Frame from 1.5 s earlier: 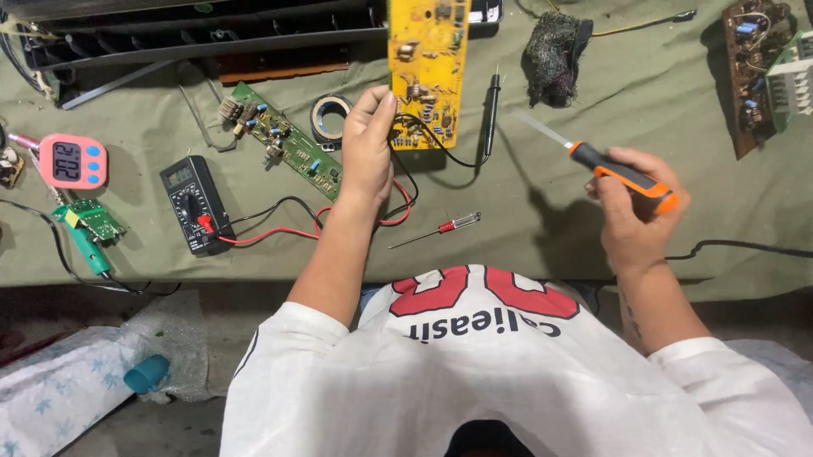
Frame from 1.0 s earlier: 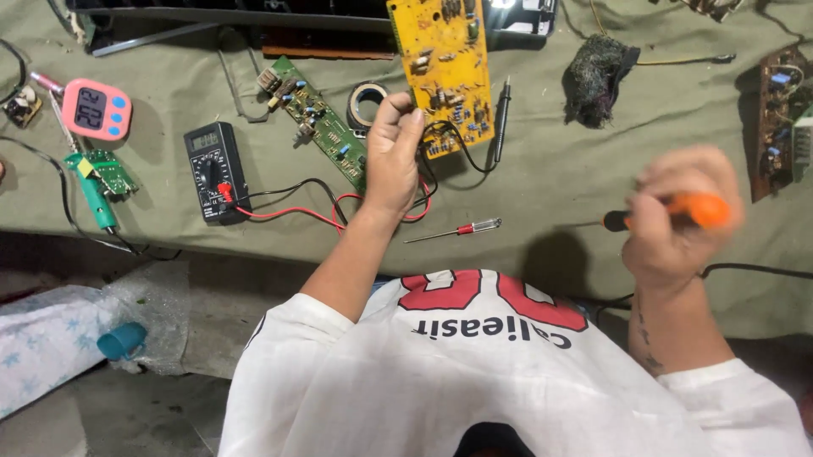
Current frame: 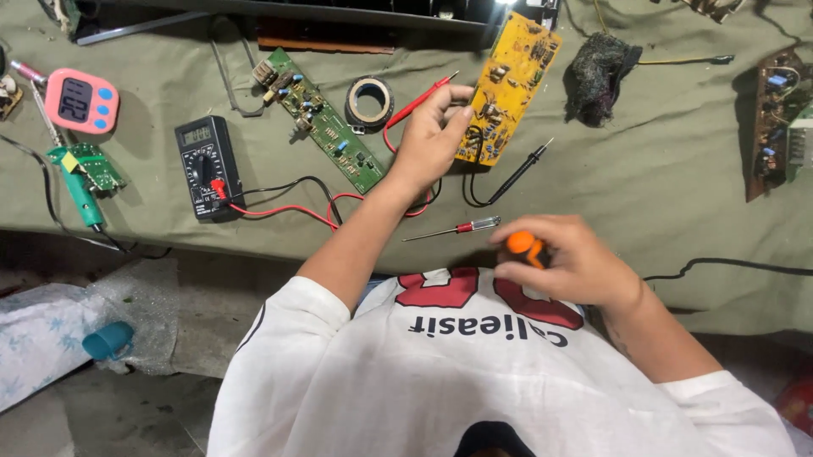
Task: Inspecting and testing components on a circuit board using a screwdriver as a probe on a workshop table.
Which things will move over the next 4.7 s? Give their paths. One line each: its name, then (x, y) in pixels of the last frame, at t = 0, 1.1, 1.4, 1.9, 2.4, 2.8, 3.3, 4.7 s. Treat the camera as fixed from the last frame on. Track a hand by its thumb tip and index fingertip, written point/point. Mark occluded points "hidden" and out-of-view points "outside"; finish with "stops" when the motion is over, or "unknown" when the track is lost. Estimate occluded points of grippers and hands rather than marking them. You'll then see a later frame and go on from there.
yellow circuit board: (508, 89) (508, 112) stops
orange and black screwdriver: (528, 250) (572, 178) (566, 178) (566, 169) (571, 148) (560, 143) (559, 174) (545, 184)
black multimeter probe with lead: (521, 171) (521, 171) (525, 166) (498, 173) stops
left hand: (477, 112)/(483, 94) (464, 149)/(468, 131) (451, 136)/(470, 121) (481, 153)/(463, 135) (496, 143)/(471, 97) (494, 146)/(470, 97) (493, 148)/(470, 97) (493, 150)/(475, 101)
right hand: (498, 270)/(493, 240) (585, 202)/(600, 192) (581, 200)/(597, 189) (582, 191)/(592, 181) (601, 180)/(583, 157) (593, 168)/(556, 144) (582, 205)/(566, 187) (560, 209)/(549, 195)

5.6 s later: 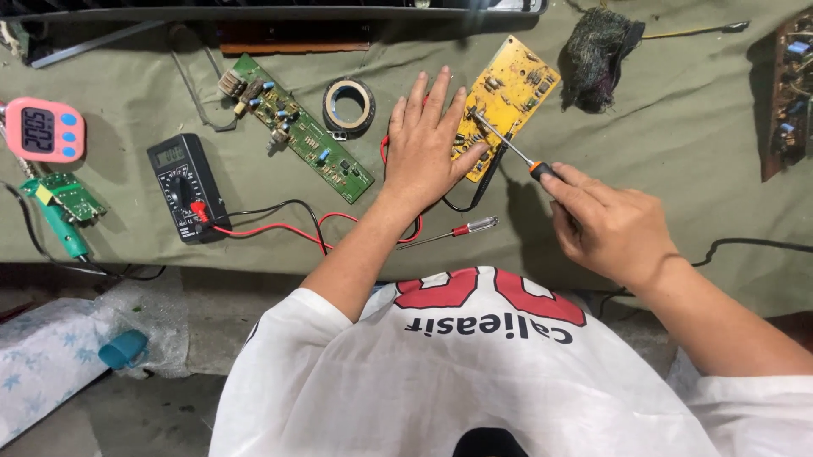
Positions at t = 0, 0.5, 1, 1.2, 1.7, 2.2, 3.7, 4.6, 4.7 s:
orange and black screwdriver: (541, 171) (544, 154) (547, 167) (543, 168) (545, 153) (555, 170) (562, 146) (562, 215) (560, 218)
left hand: (486, 146)/(464, 93) (487, 147)/(463, 94) (487, 145)/(462, 91) (488, 146)/(464, 92) (487, 145)/(462, 92) (487, 147)/(461, 90) (494, 151)/(464, 87) (465, 163)/(456, 147) (468, 167)/(456, 146)
right hand: (561, 201)/(547, 180) (572, 179)/(549, 153) (571, 196)/(554, 175) (561, 195)/(549, 175) (572, 182)/(551, 160) (582, 200)/(564, 178) (590, 176)/(583, 145) (538, 236)/(535, 198) (542, 234)/(530, 200)

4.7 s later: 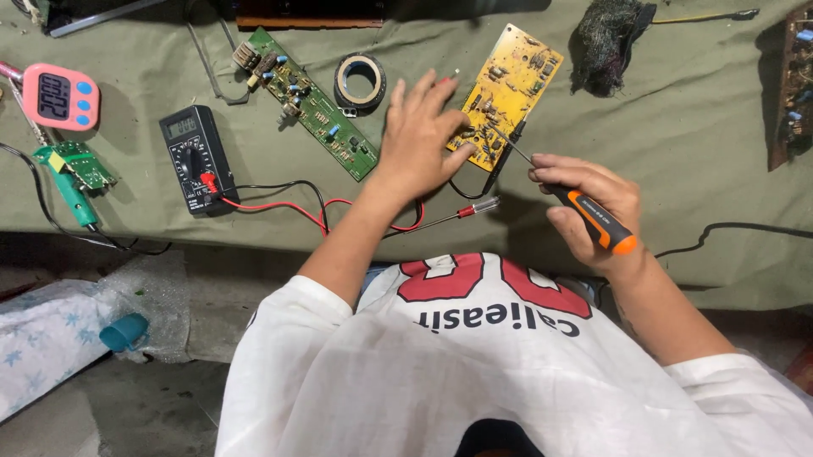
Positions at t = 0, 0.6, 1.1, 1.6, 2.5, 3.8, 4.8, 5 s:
orange and black screwdriver: (567, 194) (557, 197) (572, 203) (558, 210) (564, 194) (556, 166) (524, 216) (535, 203)
left hand: (476, 150)/(465, 130) (463, 158)/(467, 125) (498, 154)/(486, 112) (497, 154)/(482, 84) stops
right hand: (548, 209)/(538, 178) (524, 213)/(532, 178) (549, 213)/(560, 180) (539, 222)/(547, 192) (553, 194)/(551, 172) (533, 152)/(526, 155) (505, 223)/(513, 203) (517, 193)/(518, 182)

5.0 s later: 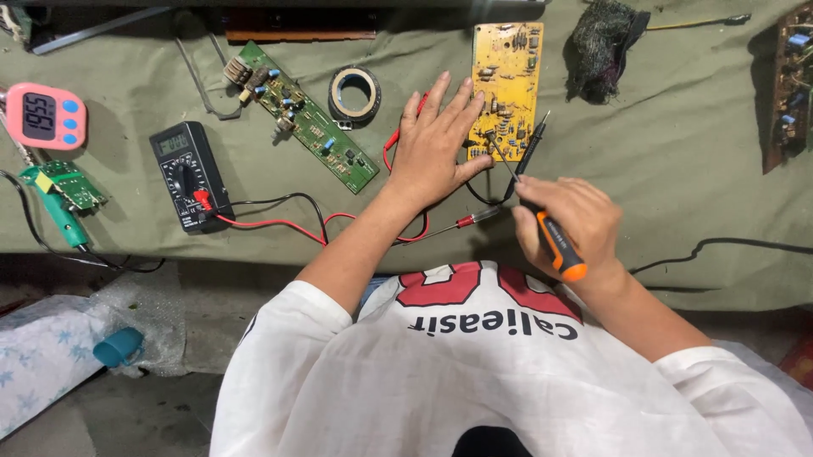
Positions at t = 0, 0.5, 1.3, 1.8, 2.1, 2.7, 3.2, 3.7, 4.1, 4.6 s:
orange and black screwdriver: (536, 213) (515, 224) (532, 213) (522, 221) (514, 226) (525, 213) (531, 212) (517, 216) stops
right hand: (518, 204)/(519, 193) (499, 230)/(506, 215) (513, 207)/(514, 196) (507, 220)/(509, 205) (495, 222)/(500, 207) (510, 200)/(506, 189) (516, 209)/(512, 192) (504, 217)/(500, 201) stops

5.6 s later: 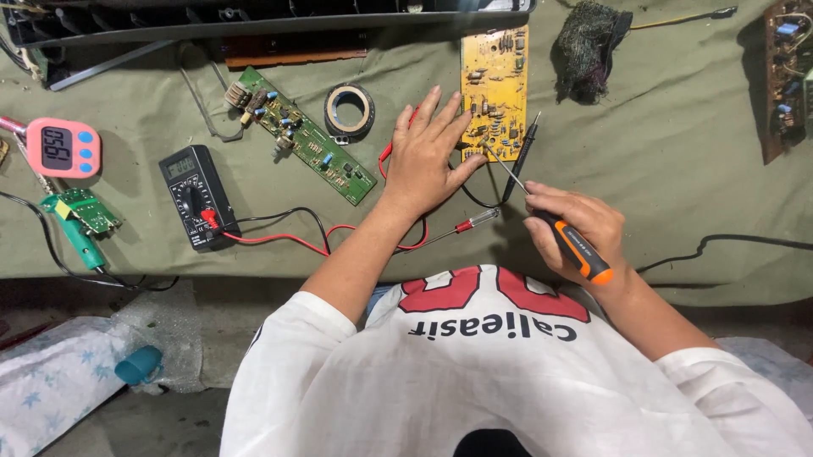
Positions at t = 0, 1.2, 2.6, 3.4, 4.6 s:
orange and black screwdriver: (546, 217) (552, 213) (586, 154) (513, 206) (487, 195)
dark steel wool pad: (589, 51) (589, 51) (619, 34) (610, 43) (610, 43)
left hand: (485, 159)/(469, 115) (480, 161)/(466, 119) (486, 159)/(468, 133) (485, 159)/(475, 124) (477, 159)/(474, 122)
right hand: (528, 220)/(527, 203) (537, 217)/(539, 196) (573, 168)/(560, 155) (499, 203)/(496, 182) (480, 182)/(476, 173)

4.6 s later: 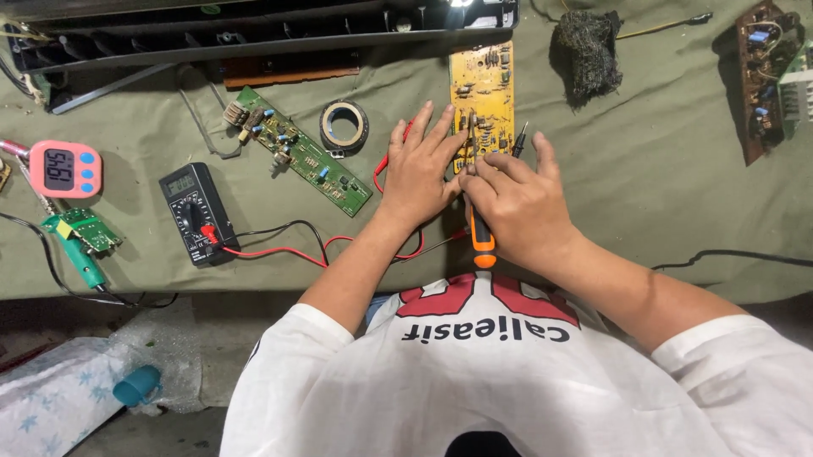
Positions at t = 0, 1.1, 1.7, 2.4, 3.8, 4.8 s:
orange and black screwdriver: (479, 203) (514, 204) stops
right hand: (472, 191)/(468, 182) (495, 198)/(500, 191) (489, 186)/(496, 182) (488, 184)/(495, 181) (487, 195)/(494, 189) (487, 189)/(492, 185)

